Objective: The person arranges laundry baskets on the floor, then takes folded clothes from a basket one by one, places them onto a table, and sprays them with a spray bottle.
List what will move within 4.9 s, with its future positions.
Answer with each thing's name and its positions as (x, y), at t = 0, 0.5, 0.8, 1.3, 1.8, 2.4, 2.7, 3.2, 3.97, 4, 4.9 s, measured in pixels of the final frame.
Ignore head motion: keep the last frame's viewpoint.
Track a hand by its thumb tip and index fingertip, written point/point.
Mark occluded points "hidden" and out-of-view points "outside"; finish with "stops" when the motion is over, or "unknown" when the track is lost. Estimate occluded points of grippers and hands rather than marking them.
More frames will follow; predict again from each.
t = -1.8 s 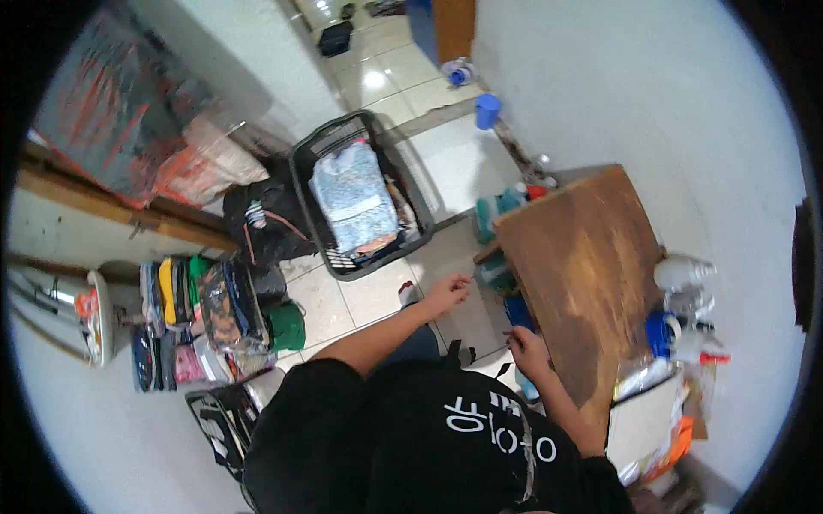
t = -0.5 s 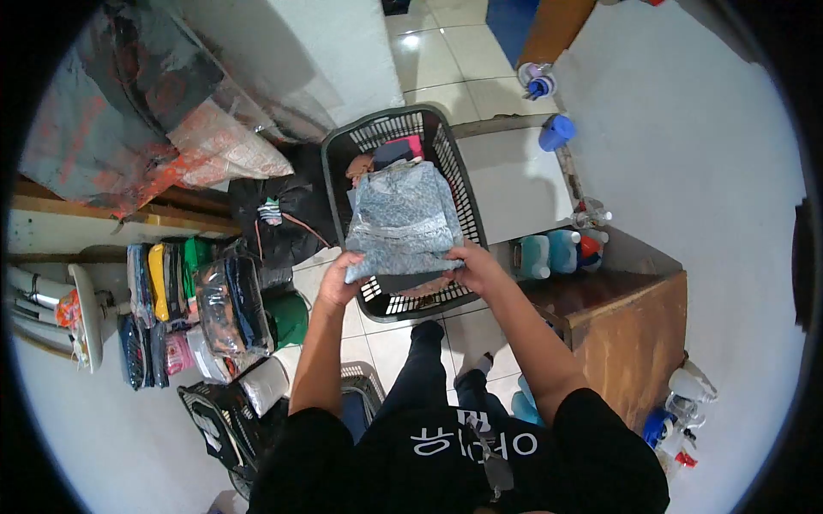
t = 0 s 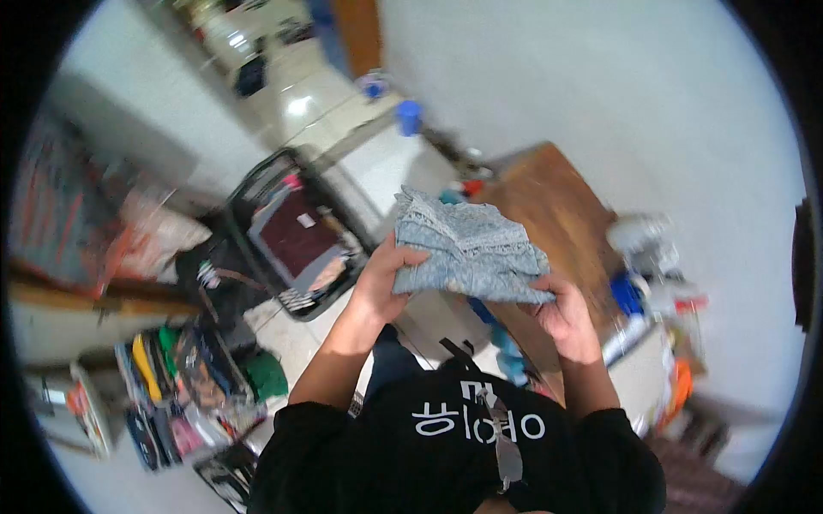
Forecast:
light blue floral folded garment: (465, 251) (645, 312) (555, 287) (541, 264) (536, 246) stops
spray bottle with red trigger: (671, 299) (671, 299) (671, 299) (671, 299) (671, 299) (672, 300) (696, 320) (563, 370) (547, 397) (552, 404) outside
left hand: (421, 256)/(433, 222) (635, 315)/(644, 283) (516, 300)/(515, 276) (522, 251)/(519, 234) (485, 253)/(479, 237) (473, 249)/(467, 239) (478, 250)/(470, 237) (464, 237)/(464, 235) (440, 241)/(441, 242) (438, 244)/(437, 247) (444, 294)/(440, 295)
right hand: (534, 279)/(519, 253) (652, 372)/(659, 345) (556, 351)/(559, 335) (570, 281)/(582, 271) (656, 301)/(661, 299) (681, 294)/(692, 299) (714, 308)/(711, 309) (568, 332)/(564, 332) (567, 396)/(574, 389) (575, 408)/(580, 401) outside

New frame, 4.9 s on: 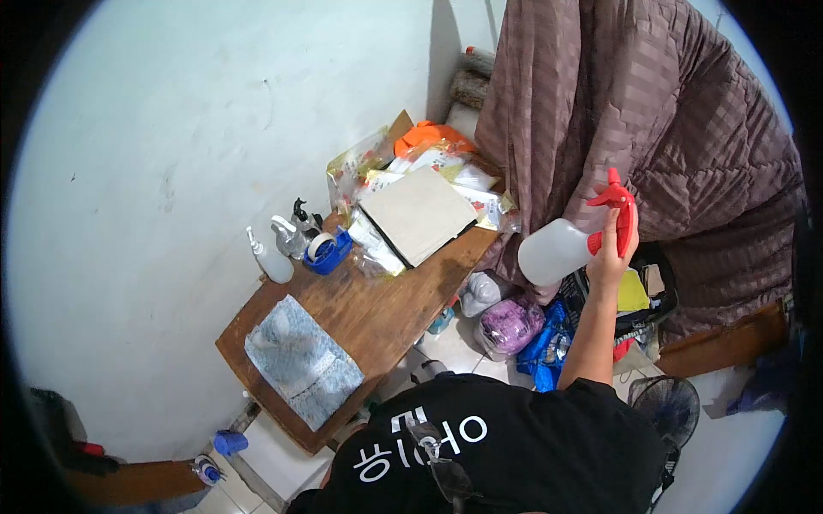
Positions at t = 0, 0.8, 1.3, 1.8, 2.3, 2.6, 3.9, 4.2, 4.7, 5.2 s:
spray bottle with red trigger: (572, 242) (501, 269) (395, 392) (356, 270) (313, 199) (323, 206) stops
maroon folded garment: outside outside outside outside outside outside outside outside outside (353, 333)
left hand: (363, 435)/(365, 436) (367, 438)/(368, 440) (377, 466)/(376, 465) (374, 478)/(373, 476) (420, 463)/(419, 462) (426, 466)/(425, 467) outside outside outside (352, 398)/(329, 383)
right hand: (616, 209)/(613, 195) (513, 251)/(515, 231) (357, 393)/(356, 378) (337, 225)/(338, 215) (304, 167)/(302, 157) (313, 191)/(318, 176) outside outside outside (374, 340)/(354, 320)

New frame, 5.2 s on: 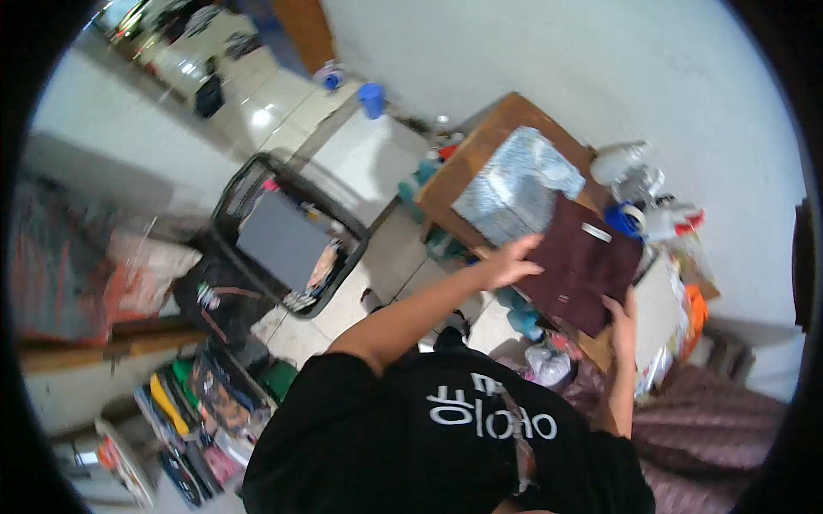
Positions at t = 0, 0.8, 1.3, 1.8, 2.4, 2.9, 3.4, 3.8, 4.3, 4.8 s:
grey folded garment: (283, 240) (283, 240) (307, 245) (292, 241) (306, 245) (440, 282) (565, 328) (584, 340) (698, 332) (645, 309)
left hand: (538, 271)/(545, 242) (298, 293)/(293, 289) (288, 276)/(285, 279) (271, 269)/(275, 264) (249, 265)/(267, 260) (366, 253)/(394, 240) (545, 280)/(557, 268) (570, 295)/(580, 281) (690, 302)/(709, 283) (513, 328)/(522, 325)
right hand: (605, 300)/(616, 275) (338, 261)/(338, 248) (322, 249)/(327, 250) (293, 251)/(294, 264) (277, 240)/(282, 233) (507, 303)/(494, 277) (617, 371)/(615, 350) (627, 380)/(625, 363) (706, 382)/(707, 372) (592, 370)/(592, 371)

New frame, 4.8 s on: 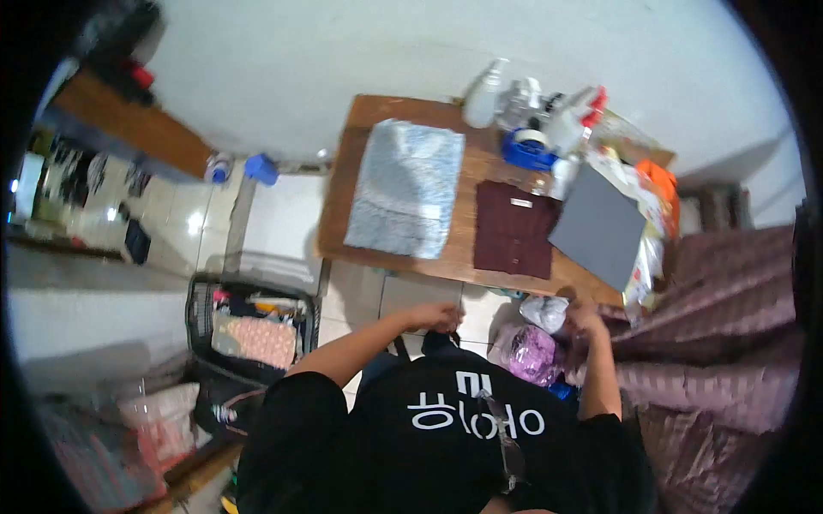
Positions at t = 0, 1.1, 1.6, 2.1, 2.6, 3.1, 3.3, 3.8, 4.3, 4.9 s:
pink and olive patterned folded cloth: (255, 339) (266, 331) (247, 337) (246, 343) (411, 303) (638, 223) (607, 231) (602, 239) stops
left hand: (458, 322)/(468, 313) (268, 360)/(267, 364) (248, 361)/(254, 355) (216, 358)/(220, 352) (335, 335)/(332, 303) (597, 211)/(593, 179) (575, 227)/(568, 205) (565, 221)/(562, 195) (549, 247)/(544, 216) (495, 278)/(497, 262)
right hand: (573, 308)/(575, 308) (278, 338)/(286, 327) (250, 345)/(256, 346) (216, 365)/(214, 355) (470, 303)/(457, 285) (679, 262)/(676, 250) (646, 263)/(643, 259) (633, 278)/(643, 273) (552, 145)/(565, 119) (529, 103)/(555, 83)

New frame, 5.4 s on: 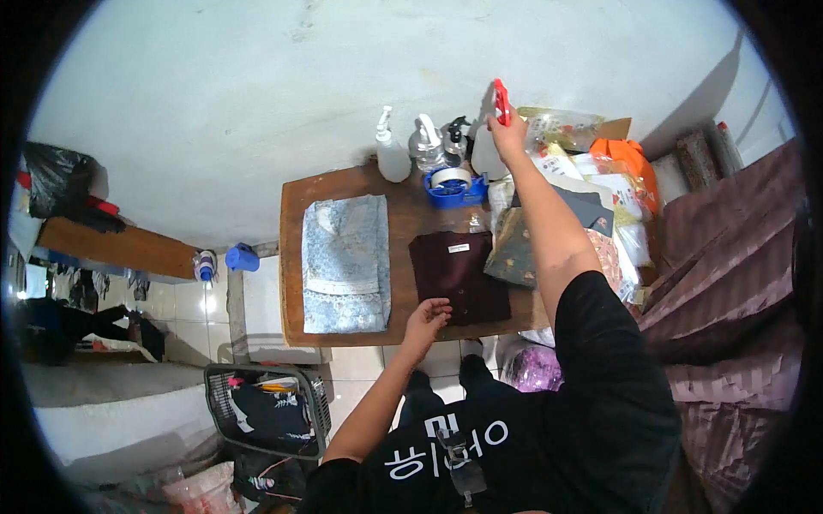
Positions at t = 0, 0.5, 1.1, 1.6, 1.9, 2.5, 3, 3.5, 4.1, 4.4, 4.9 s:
spray bottle with red trigger: (492, 141) (612, 295) (596, 368) (579, 359) (586, 323) (482, 133) (489, 139) stops
pink and olive patterned folded cloth: (527, 251) (546, 253) (596, 264) (582, 258) (537, 259) stops
black shirt with striped collar: (270, 414) (270, 414) (270, 414) (270, 414) (270, 414) (270, 414) (270, 414) (270, 414) (262, 417) (222, 435) (194, 373)
left hand: (445, 316)/(446, 302) (497, 279)/(483, 264) (571, 236)/(563, 231) (549, 246)/(539, 230) (480, 306)/(470, 286) (431, 384)/(428, 374) (370, 407)/(367, 400) (299, 440)/(297, 442) (285, 443)/(288, 442) (213, 460)/(215, 460) (164, 406)/(162, 381)
right hand: (490, 117)/(500, 105) (625, 263)/(617, 248) (600, 333)/(601, 328) (585, 318)/(589, 319) (590, 294)/(590, 281) (487, 99)/(487, 92) (470, 169)/(479, 155) (291, 401)/(286, 392) (280, 406)/(280, 399) (215, 418)/(213, 411) (207, 372)/(208, 355)

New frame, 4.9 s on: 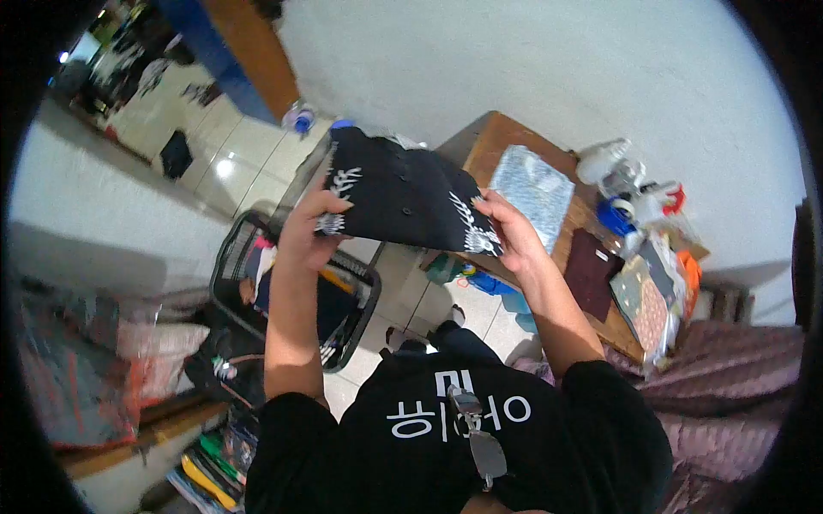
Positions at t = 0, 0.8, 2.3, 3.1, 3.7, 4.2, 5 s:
spray bottle with red trigger: (656, 204) (656, 204) (656, 204) (656, 205) (668, 244) (592, 272) (669, 251)
black shirt with striped collar: (406, 195) (527, 209) stops
left hand: (343, 204)/(355, 171) (487, 215)/(481, 200) (496, 198)/(492, 182) (482, 228)/(474, 219) (482, 228)/(474, 224) (483, 229)/(475, 224) (473, 222)/(471, 222)
right hand: (481, 206)/(470, 191) (556, 243)/(556, 236) (554, 234)/(562, 223) (665, 201)/(674, 203) (690, 230)/(687, 231) (602, 248)/(606, 238) (698, 230)/(696, 227)

